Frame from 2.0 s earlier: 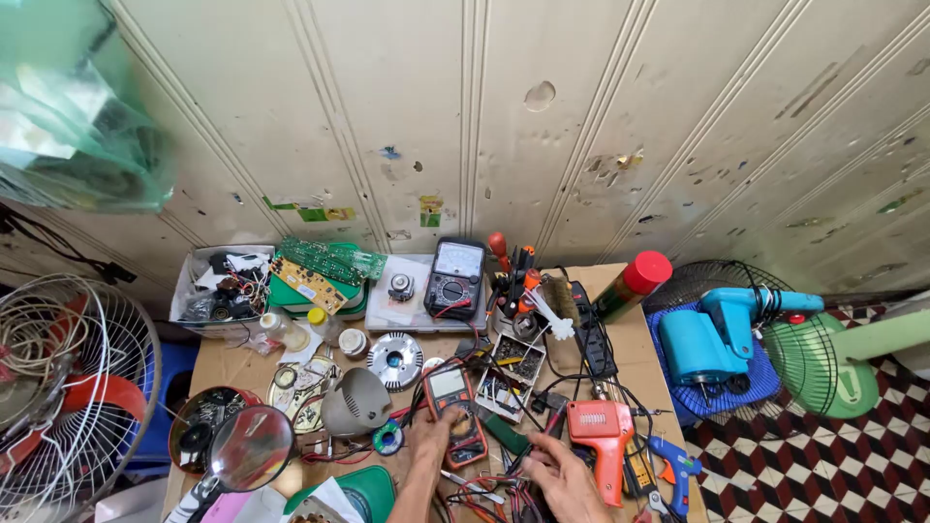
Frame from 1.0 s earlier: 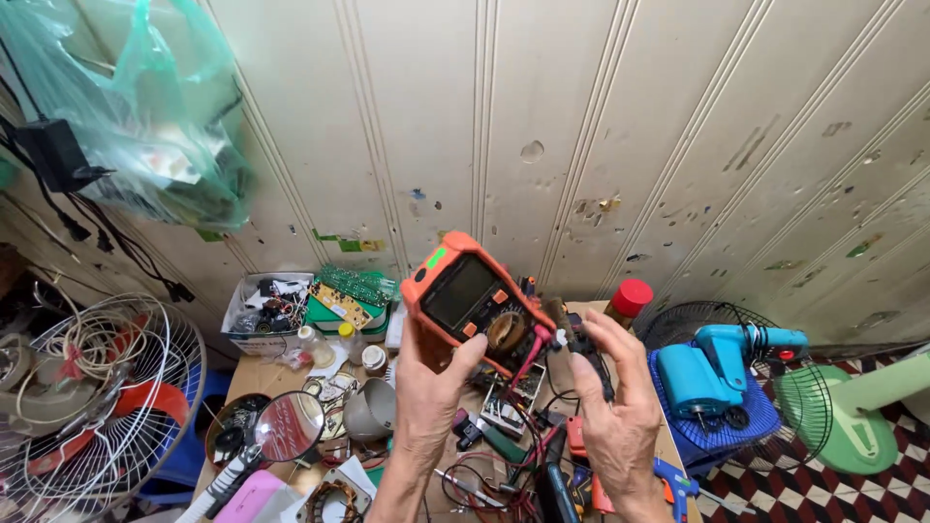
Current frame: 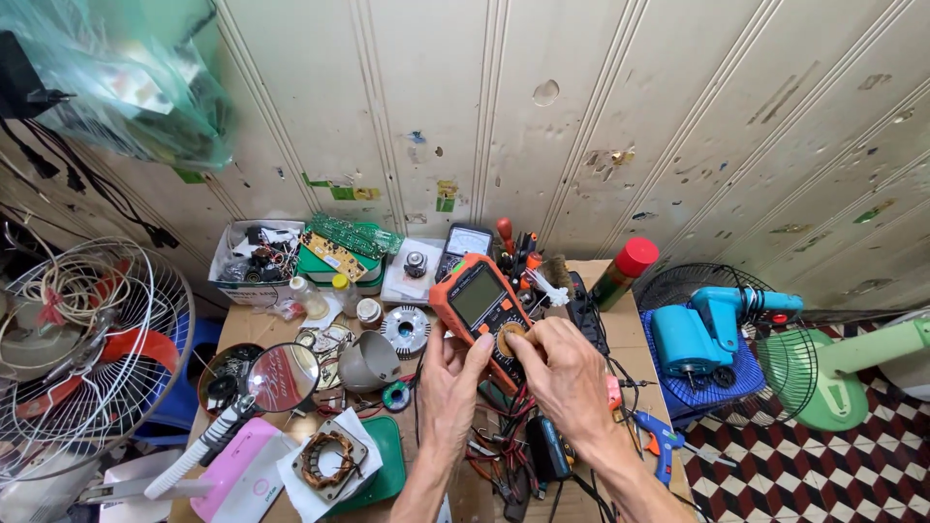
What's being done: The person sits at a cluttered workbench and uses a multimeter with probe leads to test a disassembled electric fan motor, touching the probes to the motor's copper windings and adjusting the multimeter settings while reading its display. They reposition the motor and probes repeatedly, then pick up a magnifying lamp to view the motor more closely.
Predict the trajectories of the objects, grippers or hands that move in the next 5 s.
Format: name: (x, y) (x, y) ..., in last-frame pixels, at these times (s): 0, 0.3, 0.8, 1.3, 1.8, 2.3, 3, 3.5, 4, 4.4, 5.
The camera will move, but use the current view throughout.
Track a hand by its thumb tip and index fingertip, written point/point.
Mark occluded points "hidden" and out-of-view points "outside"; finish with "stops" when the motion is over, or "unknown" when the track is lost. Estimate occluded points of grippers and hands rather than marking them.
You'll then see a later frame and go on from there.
orange digital multimeter: (488, 320) (491, 328) (507, 354) (508, 353) (478, 283) (455, 322) (359, 241) (464, 238) (470, 240) (446, 239) (446, 239)
red test probe with lead: hidden hidden hidden hidden (542, 394) (596, 358) (667, 311) (618, 308) (573, 305) (539, 302) (514, 367)
left hand: (484, 341)/(452, 303) (480, 338)/(465, 305) (487, 348)/(470, 302) (486, 347)/(466, 308) (438, 290)/(465, 276) (422, 306)/(453, 303) (336, 231)/(360, 222) (457, 233)/(446, 223) (458, 236)/(436, 227) (516, 375)/(521, 375) (541, 511)/(532, 511)
right hand: (509, 345)/(527, 350) (511, 357)/(519, 345) (522, 385)/(508, 362) (526, 390)/(507, 370) (484, 419)/(472, 385) (577, 221)/(561, 252) (766, 239)/(763, 240) (587, 415)/(581, 402) unknown

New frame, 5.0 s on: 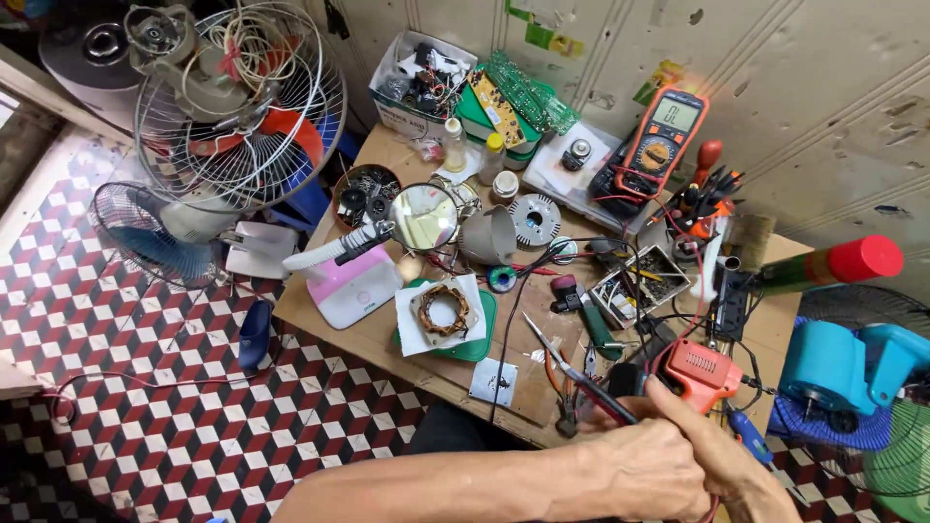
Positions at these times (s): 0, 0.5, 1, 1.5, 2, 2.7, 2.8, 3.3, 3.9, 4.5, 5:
red test probe with lead: (695, 345) (635, 384) (547, 385) (522, 383) (525, 361) (530, 353) (529, 352) (493, 366) (489, 363) (528, 387) (517, 390)
black test probe with lead: (603, 398) (615, 373) (531, 379) (509, 374) (513, 354) (518, 343) (517, 341) (484, 363) (483, 361) (488, 374) (487, 381)
left hand: (655, 495)/(646, 490) (519, 429)/(517, 418) (460, 349)/(461, 331) (470, 346)/(469, 346) (463, 329)/(466, 342) (463, 334)/(470, 339) (463, 333)/(469, 340) (460, 330)/(468, 336) stops
right hand: (653, 377)/(619, 407) (613, 378)/(602, 393) (535, 383)/(523, 382) (514, 379)/(500, 380) (498, 354)/(500, 352) (500, 344)/(506, 341) (503, 343)/(507, 341) (482, 364)/(480, 364) (478, 363)/(476, 368) (532, 359)/(512, 365) (519, 363)/(503, 341)

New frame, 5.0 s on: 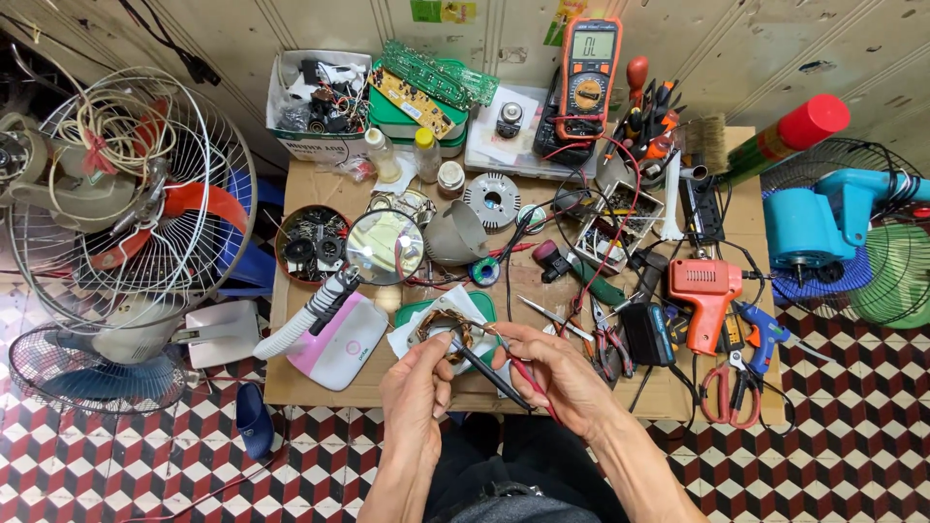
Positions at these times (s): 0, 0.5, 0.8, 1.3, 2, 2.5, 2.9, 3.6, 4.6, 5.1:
red test probe with lead: (525, 373) (528, 377) (529, 378) (527, 376) (528, 378) (507, 362) (503, 355) (507, 360) (521, 363) (520, 356)
black test probe with lead: (493, 376) (491, 373) (488, 373) (486, 369) (486, 369) (477, 352) (459, 339) (463, 344) (489, 367) (487, 359)
left hand: (443, 339)/(448, 344) (443, 337)/(449, 346) (442, 337)/(448, 347) (442, 335)/(449, 344) (444, 335)/(449, 344) (441, 331)/(446, 333) (435, 316)/(443, 313) (439, 322)/(447, 328) stops
right hand: (516, 347)/(491, 330) (513, 351)/(494, 337) (513, 354)/(492, 342) (514, 357)/(490, 349) (517, 358)/(488, 349) (512, 353)/(487, 346) (508, 353)/(483, 347) (508, 352)/(483, 349) (512, 345)/(485, 337) (504, 335)/(495, 333)

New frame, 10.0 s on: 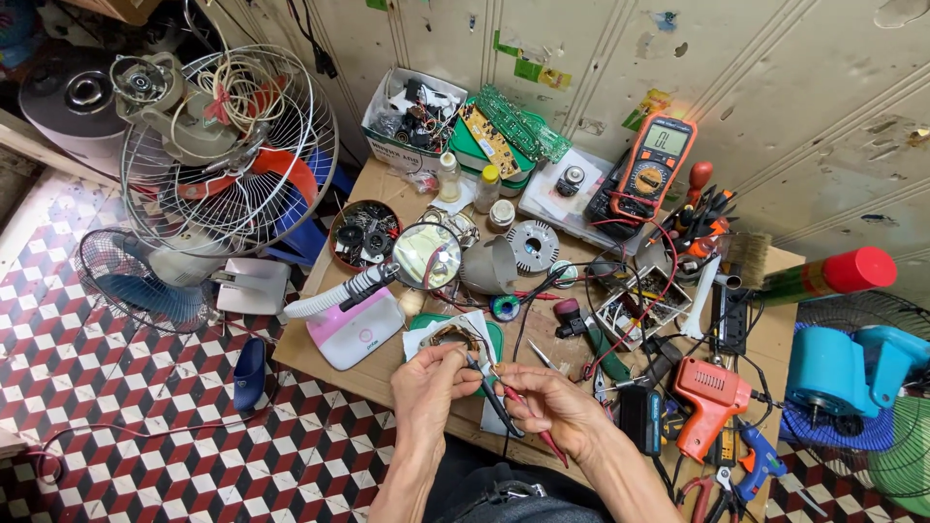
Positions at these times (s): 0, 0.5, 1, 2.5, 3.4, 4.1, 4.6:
orange digital multimeter: (652, 169) (652, 169) (652, 169) (667, 175) (660, 188) (641, 170) (641, 170)
red test probe with lead: (527, 411) (527, 408) (529, 408) (618, 367) (618, 367) (618, 367) (606, 362)
black test probe with lead: (498, 407) (491, 409) (492, 413) hidden (454, 443) (489, 417) (488, 413)
right hand: (510, 377)/(500, 373) (513, 373)/(503, 370) (511, 373)/(500, 370) (662, 191)/(664, 189) (653, 213)/(652, 201) (561, 356)/(555, 349) (583, 356)/(588, 346)

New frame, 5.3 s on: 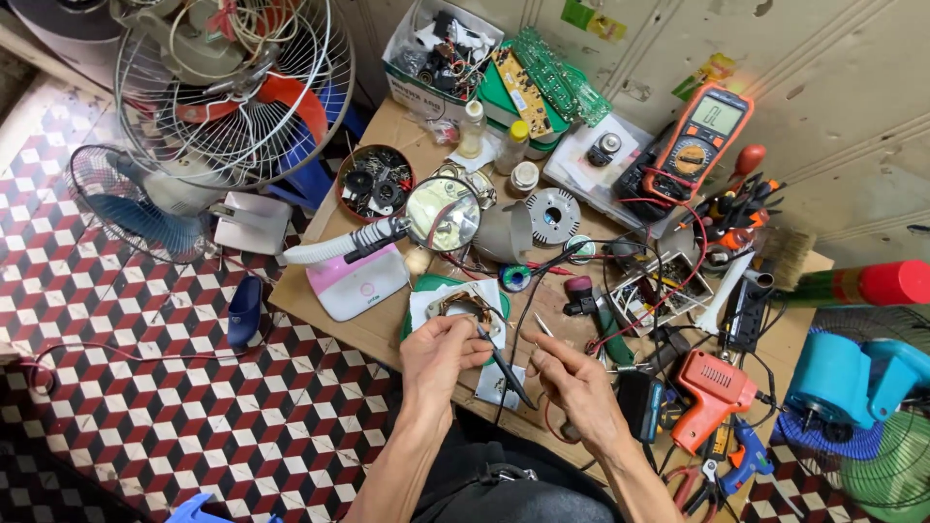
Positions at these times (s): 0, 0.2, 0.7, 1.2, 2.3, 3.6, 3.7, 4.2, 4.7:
red test probe with lead: (549, 372) (533, 373) (532, 362) (533, 367) (533, 384) (552, 407) (553, 405) (553, 409) (604, 427)
black test probe with lead: (506, 372) (508, 374) (511, 381) (510, 380) (512, 383) (503, 366) (506, 364) (509, 371) (539, 379)
left hand: (468, 322)/(474, 323) (470, 323)/(476, 323) (473, 326)/(478, 328) (474, 326)/(479, 326) (474, 325)/(479, 326) (476, 330)/(481, 331) (480, 330)/(484, 331) (462, 349)/(473, 344) (545, 390)/(546, 382)
right hand: (539, 355)/(528, 332) (525, 352)/(517, 338) (521, 346)/(517, 328) (524, 348)/(519, 335) (531, 350)/(522, 337) (514, 378)/(505, 393) (513, 385)/(504, 386) (522, 392)/(508, 389) (599, 379)/(571, 361)

